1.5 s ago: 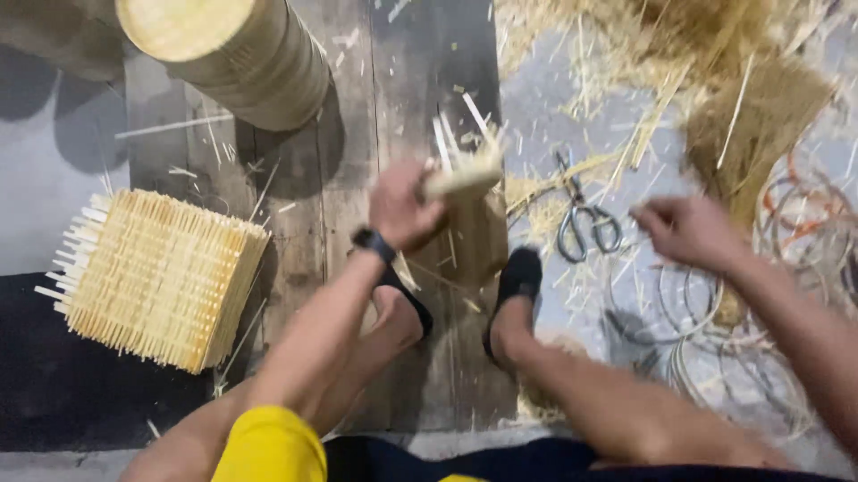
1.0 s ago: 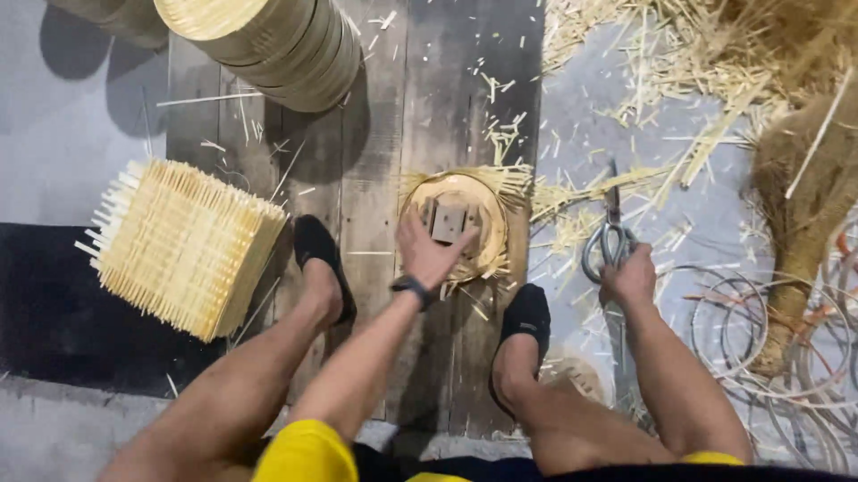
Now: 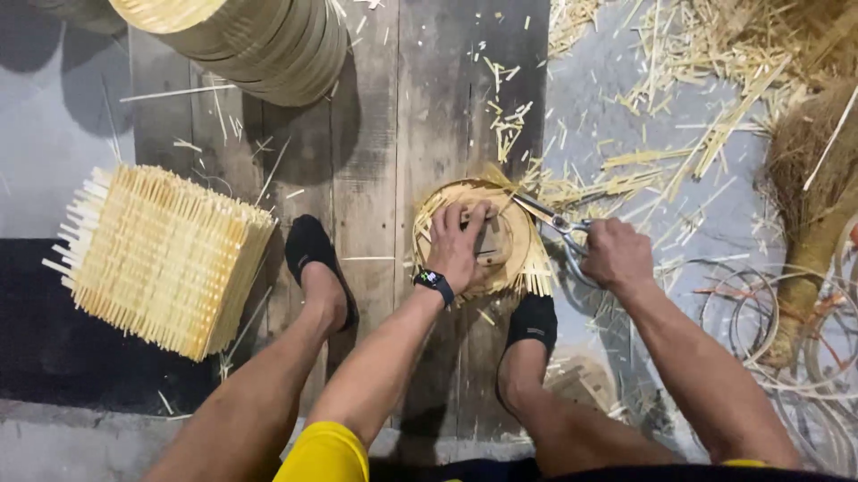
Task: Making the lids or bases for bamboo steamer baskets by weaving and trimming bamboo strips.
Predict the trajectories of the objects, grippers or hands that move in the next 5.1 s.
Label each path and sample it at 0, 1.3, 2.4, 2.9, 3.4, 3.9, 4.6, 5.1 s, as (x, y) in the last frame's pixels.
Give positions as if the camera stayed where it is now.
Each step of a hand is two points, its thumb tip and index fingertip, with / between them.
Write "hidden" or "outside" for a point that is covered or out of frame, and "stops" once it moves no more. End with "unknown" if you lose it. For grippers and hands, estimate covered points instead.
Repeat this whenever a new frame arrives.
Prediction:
large metal scissors: (560, 228) (559, 224) (566, 225) (553, 221) (545, 216) (547, 213) (545, 212) (590, 219)
left hand: (486, 265)/(485, 200) (514, 260)/(489, 210) (468, 274)/(489, 213) (488, 268)/(475, 201) (472, 270)/(504, 213) (490, 270)/(494, 212) (464, 294)/(507, 258) (486, 273)/(499, 256)
right hand: (586, 245)/(599, 233) (567, 237)/(592, 222) (580, 235)/(596, 223) (561, 238)/(584, 214) (555, 232)/(581, 212) (572, 229)/(584, 213) (572, 225)/(574, 211) (593, 236)/(599, 218)

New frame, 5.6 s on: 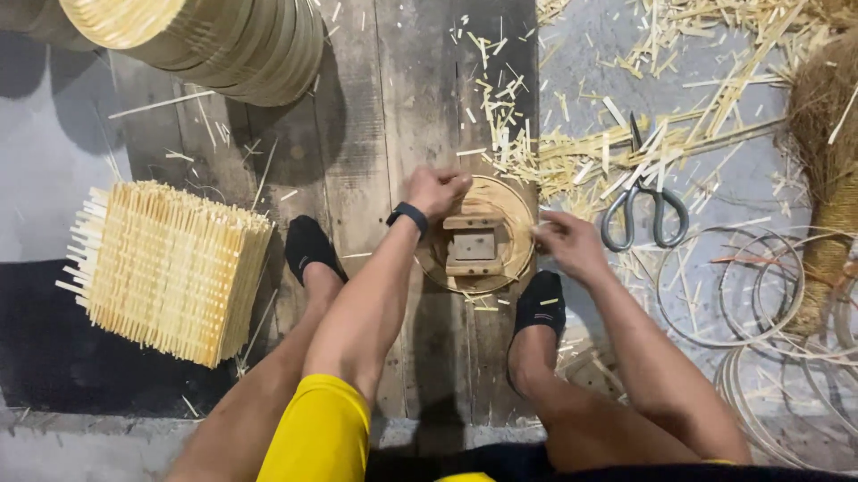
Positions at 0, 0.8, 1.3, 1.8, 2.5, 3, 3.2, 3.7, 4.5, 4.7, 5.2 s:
round wooden mold with block handle: (475, 237) (478, 237) (481, 235) (477, 247) (574, 202) (616, 216) (616, 219) (617, 218) (619, 212) (616, 206) (501, 205)
round woven bamboo lid: (475, 236) (478, 237) (480, 236) (477, 248) (468, 241) (457, 221) (460, 212) outside outside (90, 7) (90, 7)
left hand: (467, 179)/(456, 176) (426, 230)/(422, 232) (453, 264)/(459, 256) (445, 265)/(442, 252) (395, 214)/(409, 220) (491, 283)/(490, 259) (466, 278)/(471, 259) (147, 40)/(158, 28) (128, 26)/outside (301, 108)/(321, 85) (269, 228)/(277, 218)
right hand: (538, 231)/(545, 218) (533, 242)/(534, 244) (522, 257)/(524, 266) (466, 293)/(491, 202) (639, 190)/(614, 182) (592, 220)/(661, 177) (593, 226)/(665, 182) (595, 222)/(665, 181) (597, 222)/(670, 178) (601, 219)/(666, 181) (536, 230)/(532, 217)

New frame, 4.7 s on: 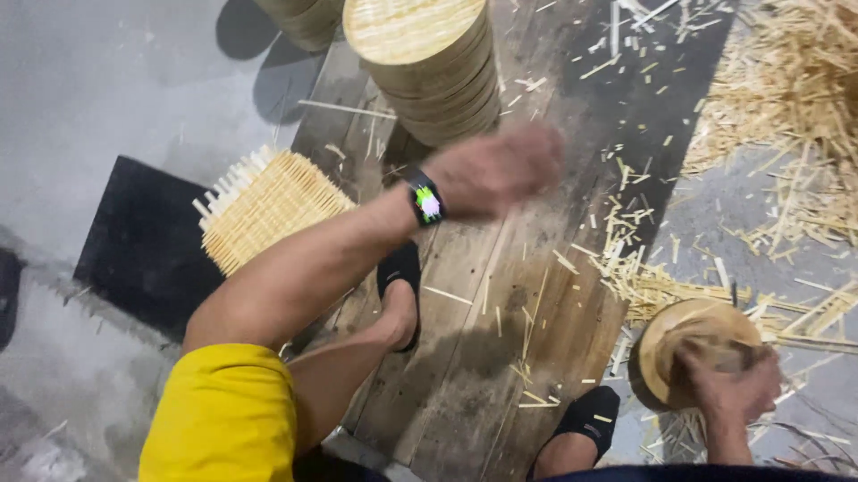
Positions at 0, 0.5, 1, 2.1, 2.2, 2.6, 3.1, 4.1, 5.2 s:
round wooden mold with block handle: (697, 353) (596, 305) (591, 300) hidden hidden hidden hidden hidden hidden
woven bamboo mat: (268, 208) (268, 208) (296, 235) (568, 292) (568, 293) (569, 295) (587, 294) stops
thin bamboo hoop: (808, 471) (808, 471) (808, 471) (808, 471) (808, 471) outside outside outside (623, 348)
left hand: (529, 159)/(560, 152) (416, 231)/(426, 227) (328, 264)/(317, 261) (511, 273)/(492, 278) (510, 272)/(498, 277) (521, 280)/(511, 281) (578, 266)/(567, 239) (651, 249)/(653, 328) (547, 232)/(548, 261)
right hand: (677, 359)/(751, 352) (619, 340)/(616, 327) (598, 350)/(581, 362) (626, 315)/(633, 313) (625, 315)/(631, 315) (734, 421)/(767, 431) outside (628, 337)/(645, 335) (753, 286)/(710, 307)

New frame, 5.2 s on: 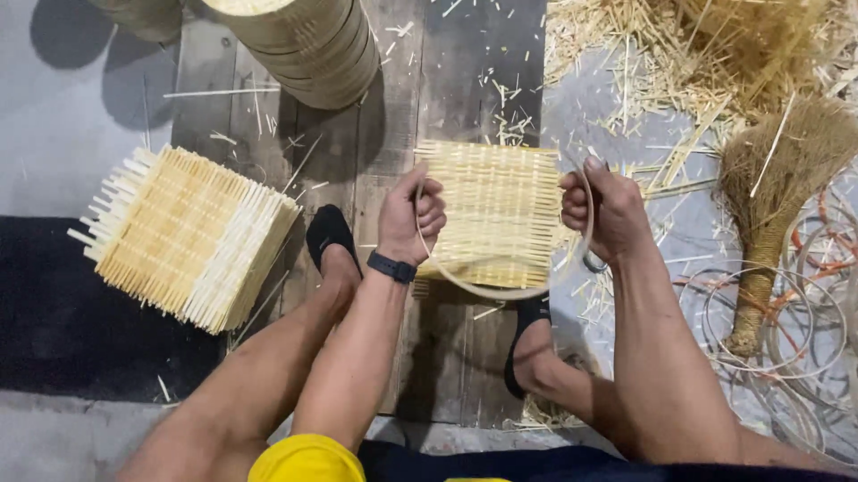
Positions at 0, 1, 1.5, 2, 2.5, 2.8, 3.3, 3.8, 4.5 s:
large metal scissors: (590, 248) (590, 248) (590, 248) (590, 248) (590, 248) (590, 248) (590, 248) (590, 248) (594, 225)
woven bamboo mat: (485, 214) (485, 214) (485, 214) (485, 214) (492, 201) (495, 192) (479, 225) (474, 219) (464, 229)
thin bamboo hoop: (504, 221) (474, 217) (477, 224) (475, 222) (490, 199) (493, 190) (486, 203) (484, 208) hidden
left hand: (426, 166)/(436, 192) (409, 220)/(401, 206) (414, 219)/(406, 211) (417, 216)/(410, 215) (477, 157)/(478, 154) (480, 152)/(478, 149) (473, 169)/(475, 172) (481, 182)/(473, 172) (438, 247)/(414, 206)
right hand: (593, 159)/(569, 187) (526, 217)/(532, 211) (529, 219)/(534, 216) (526, 221)/(530, 216) (443, 265)/(451, 216) (447, 257)/(449, 206) (494, 167)/(493, 157) (580, 147)/(563, 149) (583, 255)/(610, 242)

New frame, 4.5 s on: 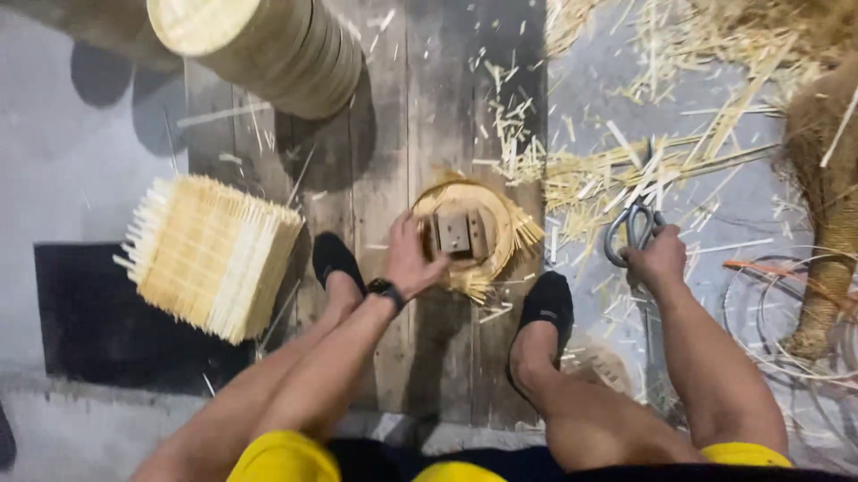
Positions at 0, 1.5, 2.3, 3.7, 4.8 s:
large metal scissors: (638, 214) (558, 229) (558, 222) (554, 223) (560, 229)
round wooden mold with block handle: (461, 232) (484, 238) (481, 239) (473, 238) (482, 244)
woven bamboo mat: (466, 236) (484, 240) (476, 234) (473, 237) (482, 242)
left hand: (442, 255)/(416, 214) (494, 271)/(481, 201) (504, 263)/(461, 201) (490, 265)/(449, 201) (494, 273)/(488, 207)
right hand: (623, 250)/(660, 233) (572, 247)/(597, 232) (568, 239)/(595, 219) (567, 231)/(583, 215) (571, 237)/(585, 216)

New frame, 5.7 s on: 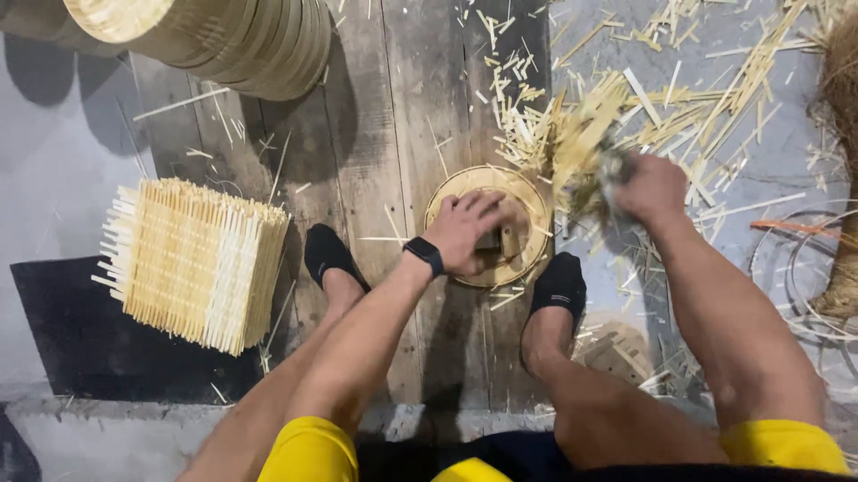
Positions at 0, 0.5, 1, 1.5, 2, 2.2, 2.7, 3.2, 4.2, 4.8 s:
large metal scissors: (610, 171) (652, 178) stops
round wooden mold with block handle: (488, 226) (492, 234) (492, 234) (493, 244) (487, 225) (484, 252) (477, 258) (475, 269) (639, 222) (627, 219)
woven bamboo mat: (488, 226) (492, 236) (491, 233) (494, 246) (488, 225) (485, 252) (487, 252) (477, 262) outside outside
thin bamboo hoop: (488, 226) (492, 236) (491, 233) (494, 246) (488, 225) (485, 252) (487, 252) (477, 262) outside outside
left hand: (465, 266)/(518, 216) (498, 180)/(489, 173) (441, 169)/(437, 180) (439, 229)/(432, 228) (453, 253)/(456, 254) (439, 252)/(443, 239) (418, 220)/(440, 223) (422, 219)/(429, 222) (207, 63)/(220, 39) (156, 54)/(149, 24)
right hand: (600, 174)/(623, 176) (540, 215)/(548, 207) (548, 230)/(555, 223) (554, 239)/(551, 242) (532, 252)/(532, 264) (499, 290)/(524, 199) (488, 293)/(456, 233) (481, 313)/(485, 231) (631, 244)/(689, 202) (615, 245)/(678, 196)

